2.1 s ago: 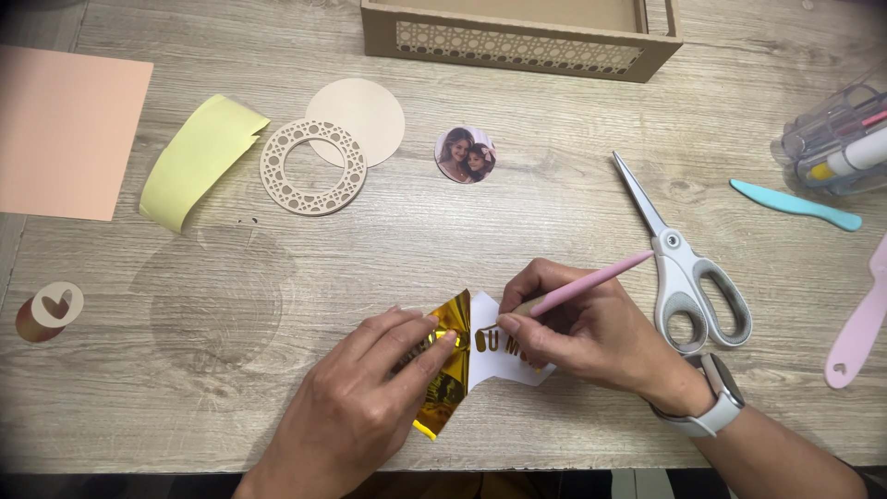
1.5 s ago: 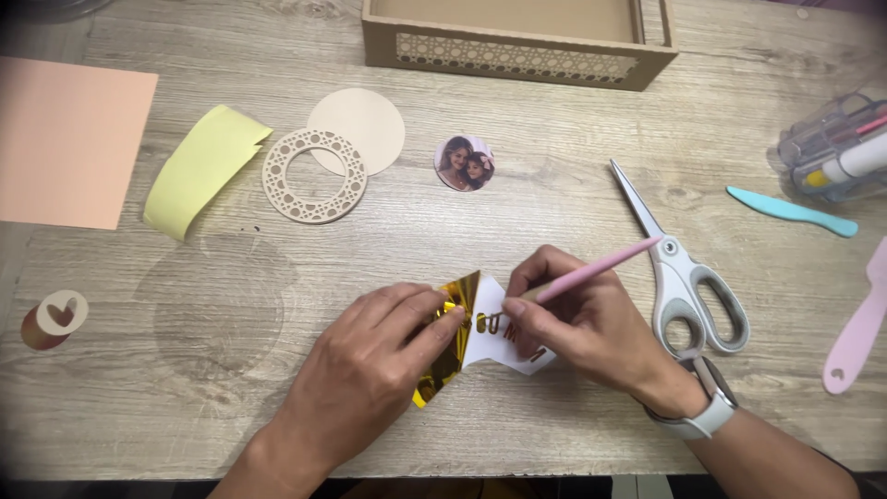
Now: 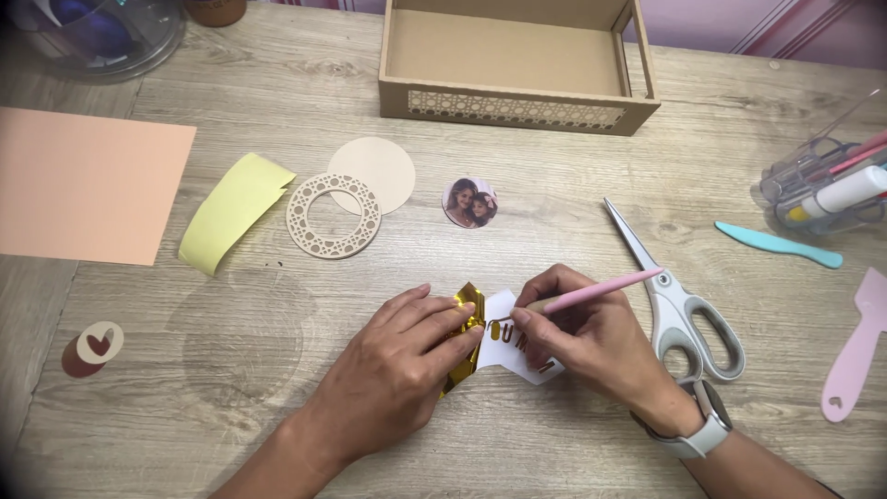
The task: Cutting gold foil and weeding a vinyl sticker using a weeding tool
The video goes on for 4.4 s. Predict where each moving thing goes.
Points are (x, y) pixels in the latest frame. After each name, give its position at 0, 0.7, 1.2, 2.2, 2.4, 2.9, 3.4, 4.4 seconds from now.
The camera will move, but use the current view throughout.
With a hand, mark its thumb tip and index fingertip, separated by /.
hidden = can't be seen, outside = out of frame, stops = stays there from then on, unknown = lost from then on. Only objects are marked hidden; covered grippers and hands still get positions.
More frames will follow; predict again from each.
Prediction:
pink weeding tool: (577, 297) (580, 298) (574, 302) (575, 298) (577, 298) (587, 285) (571, 275) (563, 283)
gold foil vinyl piece: (464, 337) (467, 331) (467, 331) (459, 330) (459, 332) (456, 332) (460, 317) (459, 313)
white backing sheet with gold THANK YOU MOM lettering: (511, 341) (511, 339) (508, 340) (503, 337) (503, 338) (509, 334) (508, 319) (500, 316)
left hand: (445, 356)/(482, 329) (466, 355)/(480, 338) (461, 357)/(481, 336) (449, 356)/(468, 336) (440, 355)/(466, 337) (443, 361)/(464, 339) (441, 330)/(467, 314) (456, 344)/(471, 316)
right hand: (512, 316)/(520, 313) (514, 311)/(522, 308) (506, 325)/(517, 323) (509, 319)/(517, 317) (509, 319)/(517, 317) (518, 309)/(528, 304) (508, 296)/(515, 296) (501, 304)/(508, 305)

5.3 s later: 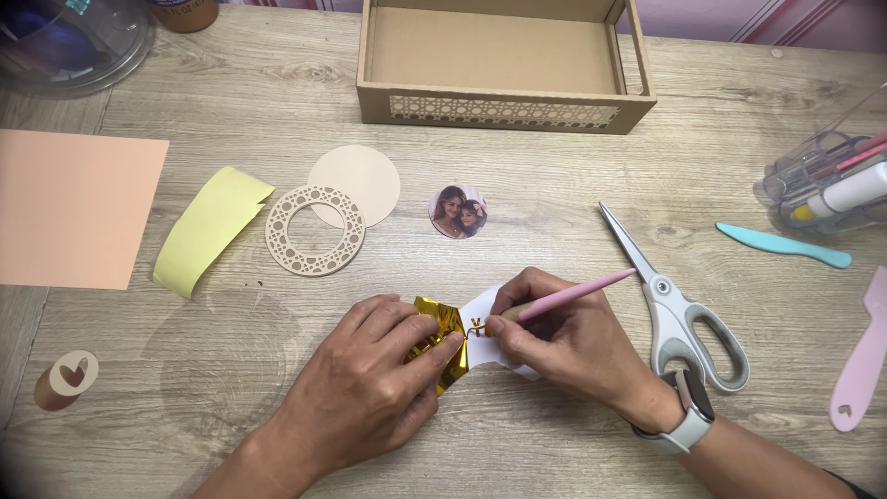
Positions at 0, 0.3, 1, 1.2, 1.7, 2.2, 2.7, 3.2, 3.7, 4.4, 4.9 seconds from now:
gold foil vinyl piece: (442, 340) (440, 342) (440, 348) (437, 349) (438, 352) (434, 353) (435, 354) (435, 353) (429, 359) (425, 360) (423, 364)
left hand: (436, 379)/(460, 342) (430, 381)/(455, 341) (439, 386)/(444, 349) (434, 390)/(443, 349) (430, 392)/(441, 351) (424, 397)/(436, 354) (426, 397)/(437, 357) (426, 395)/(437, 357) (416, 404)/(425, 364) (415, 403)/(421, 369) (410, 406)/(417, 374)
right hand: (487, 325)/(498, 326) (487, 325)/(498, 326) (482, 323)/(491, 321) (481, 324)/(490, 322) (482, 329)/(491, 326) (481, 331)/(487, 326) (480, 333)/(486, 328) (482, 334)/(486, 331) (478, 329)/(484, 327) (474, 337)/(479, 329) (477, 340)/(482, 335)

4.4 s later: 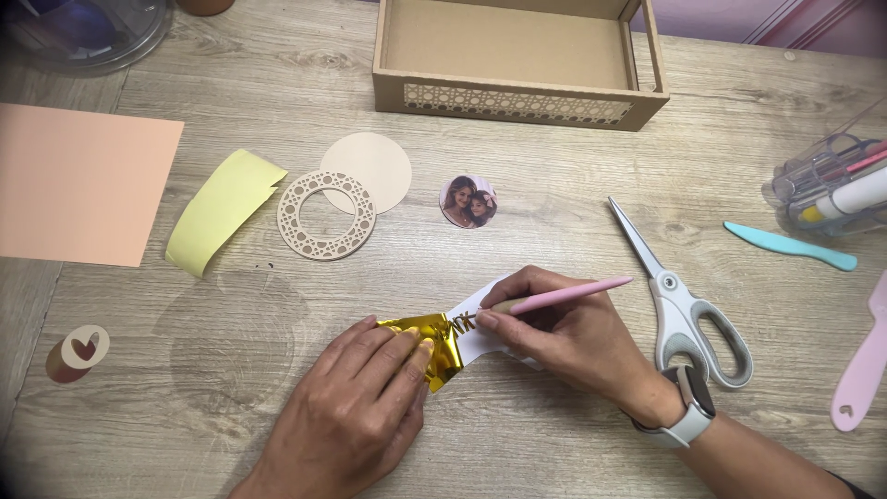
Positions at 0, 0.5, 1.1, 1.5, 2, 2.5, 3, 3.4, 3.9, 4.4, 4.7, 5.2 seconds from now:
pink weeding tool: (546, 299) (547, 300) (551, 296) (636, 322) (570, 275) (566, 293) (563, 300) (562, 299) (558, 298) stops
gold foil vinyl piece: (432, 344) (430, 347) (431, 348) (448, 332) (459, 342) (455, 344) (456, 346) (457, 345) (457, 344) (453, 346) (451, 349) (446, 353)
white backing sheet with gold THANK YOU MOM lettering: (478, 333) (478, 330) (479, 332) (518, 337) (523, 347) (521, 348) (521, 347) (521, 346) (520, 345) (516, 346) stops
left hand: (421, 386)/(427, 352) (416, 388)/(424, 357) (416, 388)/(427, 354) (443, 373)/(469, 341) (437, 376)/(470, 345) (442, 389)/(468, 349) (446, 389)/(473, 346) (449, 388)/(472, 347) (448, 389)/(469, 348) (434, 392)/(461, 350) (432, 393)/(456, 350) (425, 399)/(450, 354)
right hand: (481, 322)/(486, 315) (484, 326)/(489, 321) (488, 316)/(492, 309) (566, 330)/(559, 315) (510, 307)/(517, 307) (502, 316)/(511, 318) (501, 322)/(507, 322) (501, 322)/(509, 325) (499, 321)/(505, 323) stops

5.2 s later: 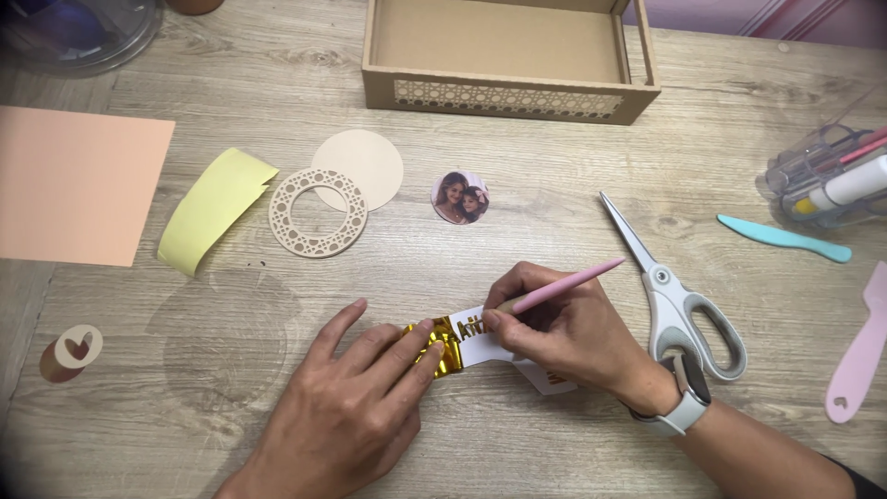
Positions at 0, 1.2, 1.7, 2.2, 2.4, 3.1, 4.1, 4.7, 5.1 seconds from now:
pink weeding tool: (543, 292) (541, 300) (543, 303) (537, 306) (539, 304) (536, 306) (535, 304) (555, 292) (590, 303)
gold foil vinyl piece: (437, 347) (433, 352) (434, 353) (434, 354) (432, 354) (430, 355) (426, 357) (420, 354) (436, 338)
left hand: (416, 393)/(440, 348) (411, 405)/(434, 357) (411, 402)/(432, 357) (408, 404)/(430, 356) (407, 403)/(428, 360) (404, 404)/(423, 358) (400, 405)/(421, 362) (414, 429)/(419, 360) (447, 355)/(425, 358)
right hand: (484, 319)/(493, 319) (480, 325)/(483, 322) (479, 330)/(481, 326) (480, 333)/(481, 332) (481, 331)/(483, 325) (478, 334)/(480, 331) (476, 333)/(478, 327) (494, 317)/(495, 308) (518, 326)/(520, 319)

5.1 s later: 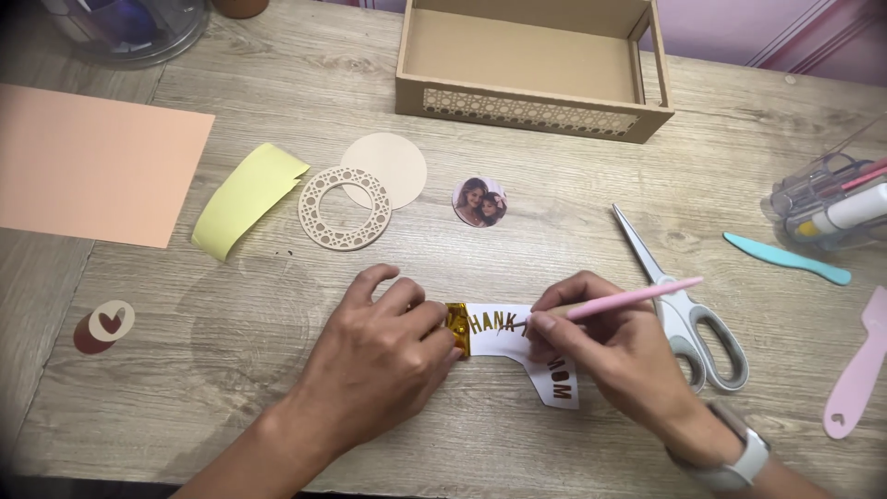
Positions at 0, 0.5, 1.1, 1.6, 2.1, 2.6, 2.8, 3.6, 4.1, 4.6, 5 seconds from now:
pink weeding tool: (603, 304) (559, 306) (552, 304) (550, 305) (551, 306) (551, 305) (551, 305) (572, 284) (670, 252) (585, 428) (669, 405)
gold foil vinyl piece: (455, 330) (452, 329) (452, 329) (445, 329) (443, 332) (433, 332) (430, 333) (382, 365) (436, 363) (484, 386) (519, 370)
white backing sheet with gold THANK YOU MOM lettering: (524, 338) (519, 338) (523, 337) (523, 336) (523, 337) (522, 336) (523, 336) (536, 355) (531, 367) stops
left hand: (464, 347)/(444, 348) (456, 344)/(443, 338) (457, 342)/(446, 330) (445, 345)/(456, 315) (435, 351)/(453, 316) (423, 357)/(447, 317) (422, 357)/(446, 314) (378, 403)/(388, 322) (426, 388)/(443, 326) (499, 418)/(479, 301) (489, 394)/(487, 358)
right hand: (534, 323)/(535, 317) (495, 327)/(503, 322) (491, 325)/(499, 323) (490, 324)/(497, 322) (492, 325)/(497, 322) (491, 324)/(498, 322) (492, 323)/(498, 321) (511, 304)/(513, 292) (619, 245)/(582, 238) (502, 391)/(527, 343) (559, 378)/(616, 336)

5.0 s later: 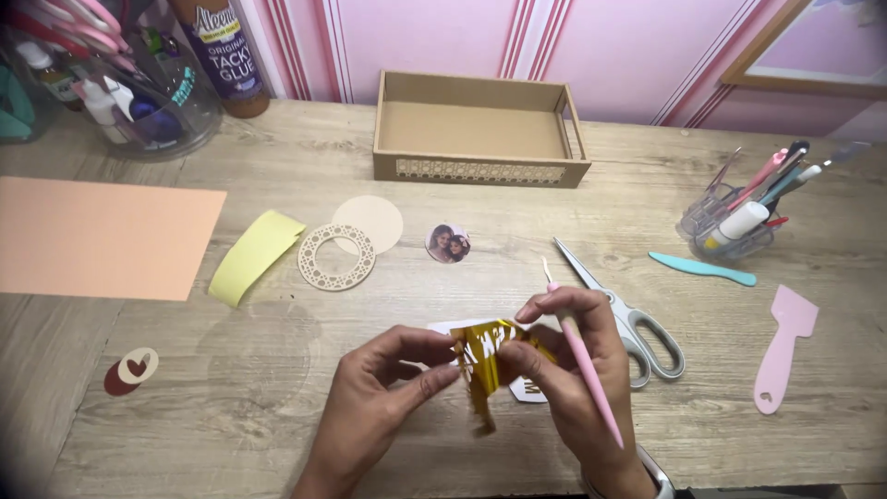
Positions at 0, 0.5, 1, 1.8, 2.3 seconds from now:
pink weeding tool: (582, 356) (535, 386) (540, 384) (383, 460) (426, 448)
gold foil vinyl piece: (482, 358) (464, 351) (452, 360) (350, 418) (356, 419)
left hand: (459, 374)/(456, 348) (460, 369)/(448, 340) (441, 373)/(433, 349) (357, 437)/(357, 405) (378, 461)/(342, 369)
right hand: (506, 349)/(541, 313) (474, 361)/(495, 333) (468, 381)/(495, 352) (371, 451)/(356, 428) (388, 442)/(392, 411)

